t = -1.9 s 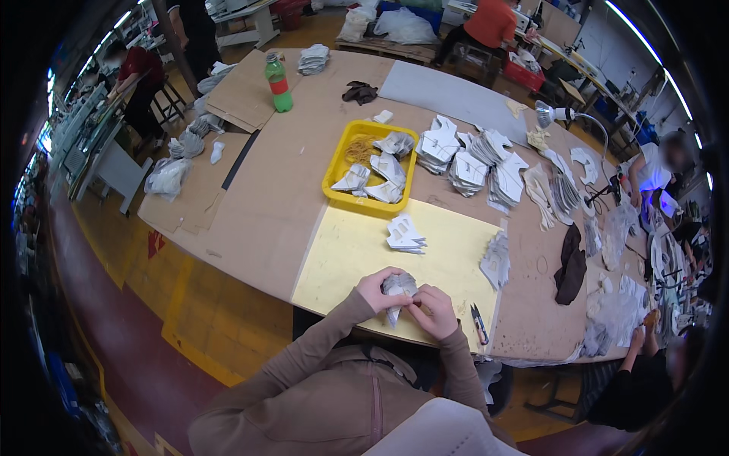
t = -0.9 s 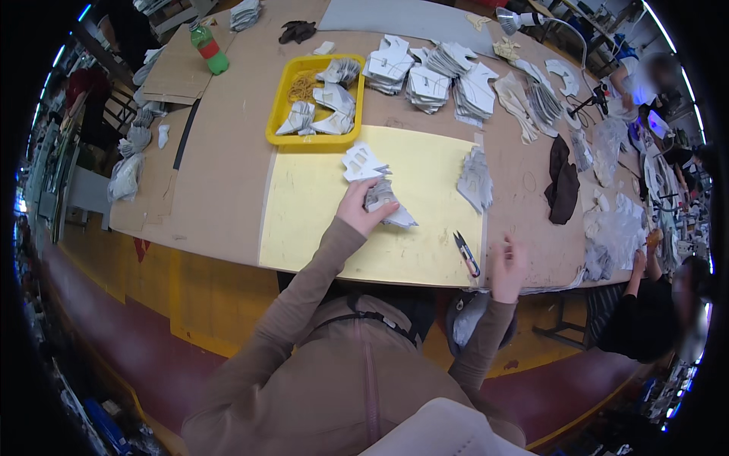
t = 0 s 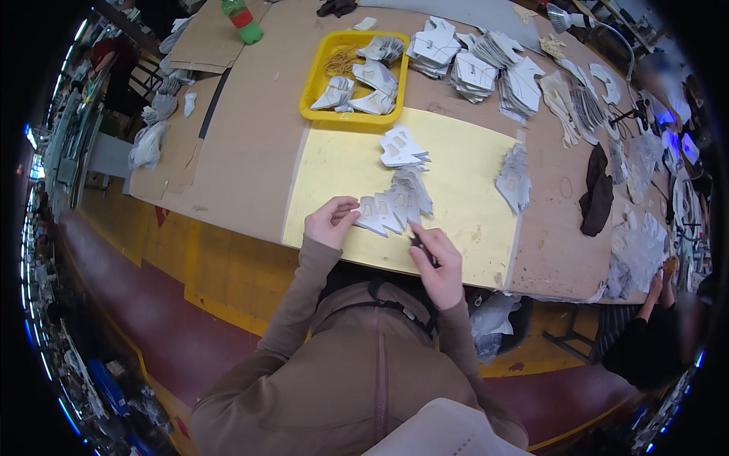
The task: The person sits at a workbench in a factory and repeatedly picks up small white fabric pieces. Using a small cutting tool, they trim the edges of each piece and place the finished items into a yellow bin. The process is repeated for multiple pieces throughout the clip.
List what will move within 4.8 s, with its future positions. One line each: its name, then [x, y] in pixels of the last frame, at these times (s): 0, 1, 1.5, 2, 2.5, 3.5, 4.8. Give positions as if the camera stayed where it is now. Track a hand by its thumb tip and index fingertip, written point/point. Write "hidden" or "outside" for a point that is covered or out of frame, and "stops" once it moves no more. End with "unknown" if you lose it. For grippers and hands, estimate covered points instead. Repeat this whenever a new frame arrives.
thread snips: [423, 247] [418, 237] [412, 242] [405, 236] [406, 237] [417, 248] [410, 246]
white fabric piece: [374, 213] [397, 218] [396, 222] [398, 221] [394, 222] [329, 200] [329, 200]
white fabric piece: hidden [379, 208] [379, 208] [379, 208] [379, 208] [379, 208] [391, 225]
left hand: [357, 215]/[352, 200] [394, 232]/[400, 228] [397, 242]/[398, 233] [395, 243]/[397, 227] [391, 236]/[397, 230] [376, 220]/[368, 201] [384, 240]/[375, 210]

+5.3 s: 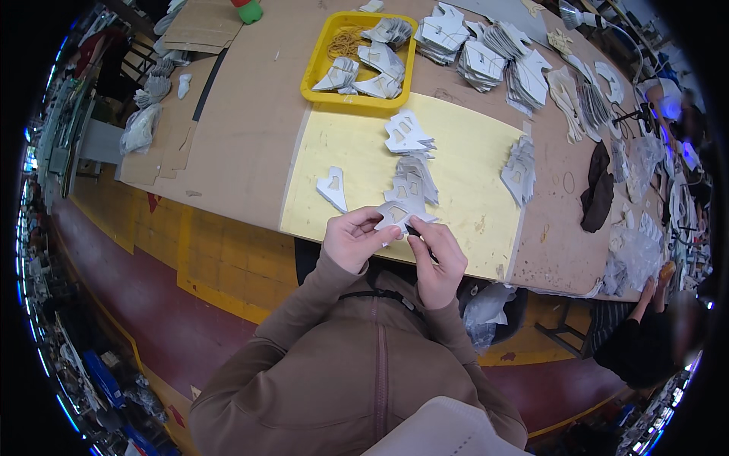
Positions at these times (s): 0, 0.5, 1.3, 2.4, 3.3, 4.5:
thread snips: [418, 236] [421, 254] [419, 239] [419, 240] [413, 241] [406, 240]
white fabric piece: [400, 217] [398, 210] [382, 211] [386, 225] stops
left hand: [392, 234]/[392, 215] [390, 223]/[388, 207] [385, 218]/[380, 197] [382, 227]/[394, 219] [384, 224]/[384, 221] [381, 229]/[382, 227]

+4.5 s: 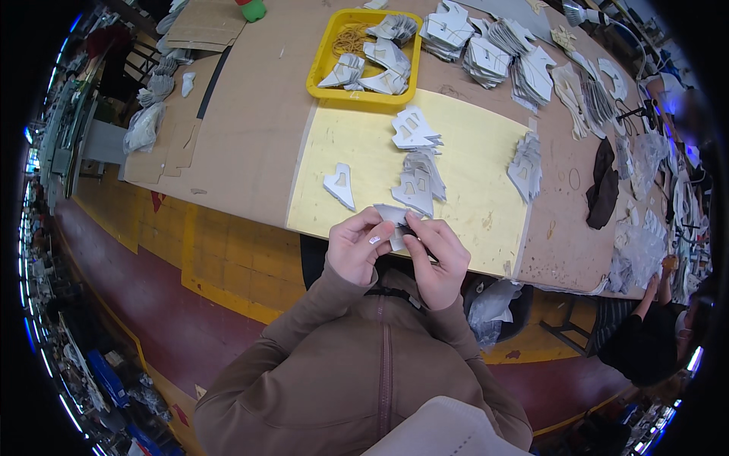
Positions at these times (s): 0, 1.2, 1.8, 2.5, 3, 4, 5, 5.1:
thread snips: [415, 236] [417, 232] [419, 241] [420, 240] [469, 216] [426, 239] stops
white fabric piece: [394, 222] [395, 222] [390, 223] [390, 223] [342, 182] [335, 178] stops
white fabric piece: hidden hidden hidden [415, 194] [415, 194] [406, 214] [400, 218] [399, 214]
left hand: [390, 225]/[391, 224] [382, 225]/[394, 220] [374, 223]/[390, 219] [379, 221]/[388, 220] [335, 178]/[344, 171] [397, 227]/[396, 204] stops
right hand: [408, 239]/[409, 214] [407, 235]/[411, 211] [405, 237]/[407, 213] [406, 238]/[408, 213] [468, 221]/[467, 199] [419, 238]/[418, 217] [414, 242]/[419, 221] [413, 240]/[418, 219]

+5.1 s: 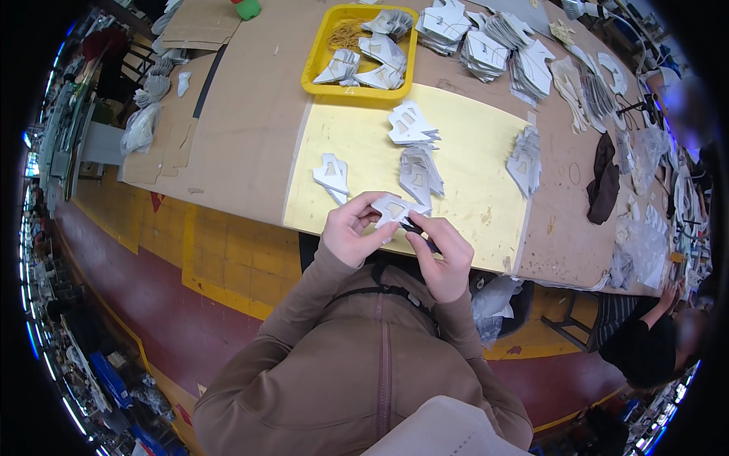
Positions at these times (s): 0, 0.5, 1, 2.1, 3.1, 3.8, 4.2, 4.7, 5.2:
thread snips: [421, 234] [426, 233] [417, 234] [416, 237] [417, 242] [417, 237] [404, 231] [407, 231] [410, 232]
left hand: [394, 229]/[391, 196] [394, 222]/[394, 195] [398, 234]/[402, 224] [389, 235]/[395, 210] [392, 239]/[394, 214] [393, 235]/[395, 210] [393, 233]/[397, 207] [396, 230]/[401, 204] [390, 218]/[391, 189]
right hand: [411, 236]/[415, 215] [411, 234]/[417, 214] [411, 234]/[418, 221] [407, 239]/[410, 219] [403, 242]/[409, 222] [403, 239]/[409, 218] [407, 238]/[404, 218] [412, 231]/[410, 218] [394, 249]/[386, 230]

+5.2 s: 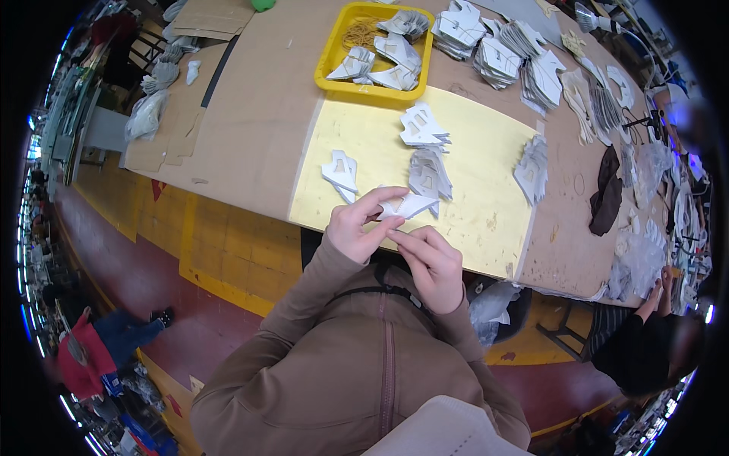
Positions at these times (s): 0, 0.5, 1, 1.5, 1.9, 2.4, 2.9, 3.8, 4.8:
thread snips: [419, 233] [422, 234] [426, 234] [430, 235] [420, 236] [420, 240] [397, 253] [431, 228] [448, 234]
white fabric piece: [407, 206] [403, 224] [421, 222] [415, 214] [410, 214] [402, 212] [384, 224] [417, 210] [424, 205]
left hand: [399, 219]/[401, 190] [403, 246]/[408, 197] [412, 237]/[406, 185] [401, 228]/[403, 226] [394, 231]/[398, 226] [397, 232]/[396, 227] [380, 246]/[380, 235] [408, 233]/[411, 221] [410, 217]/[412, 211]
right hand: [401, 250]/[394, 231] [422, 239]/[418, 219] [425, 237]/[426, 216] [422, 238]/[423, 214] [417, 240]/[416, 215] [409, 238]/[411, 215] [392, 255]/[394, 232] [423, 240]/[422, 223] [436, 238]/[438, 214]

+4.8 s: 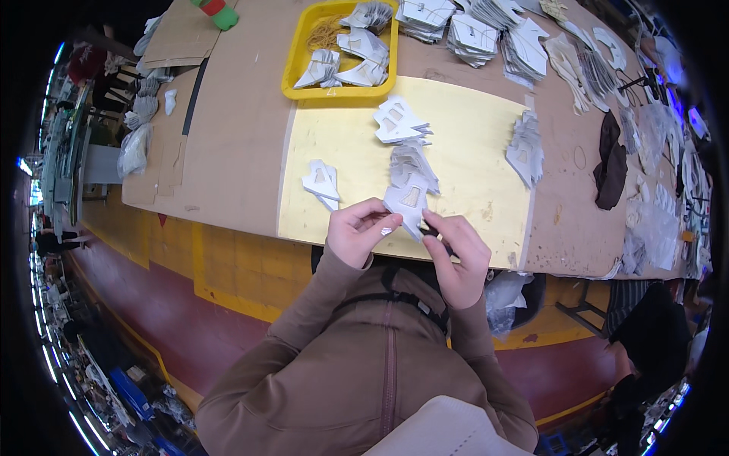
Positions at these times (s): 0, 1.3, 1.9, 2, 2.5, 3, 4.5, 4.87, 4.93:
thread snips: [435, 234] [424, 222] [550, 376] [553, 379] [574, 402] hidden [482, 236] [483, 246] [482, 249]
white fabric piece: [407, 205] [407, 209] [322, 180] stops
white fabric piece: hidden hidden hidden hidden [395, 193] [406, 188] [412, 202] [435, 215] [438, 219]
left hand: [395, 219]/[397, 213] [402, 228]/[407, 217] [310, 193]/[310, 190] [305, 189]/[304, 185] [279, 177]/[272, 166] [403, 198]/[387, 169] [386, 193]/[380, 183] [397, 206]/[394, 197] [404, 211]/[401, 202]
right hand: [423, 240]/[421, 215] [416, 232]/[421, 205] [639, 358]/[680, 314] unknown

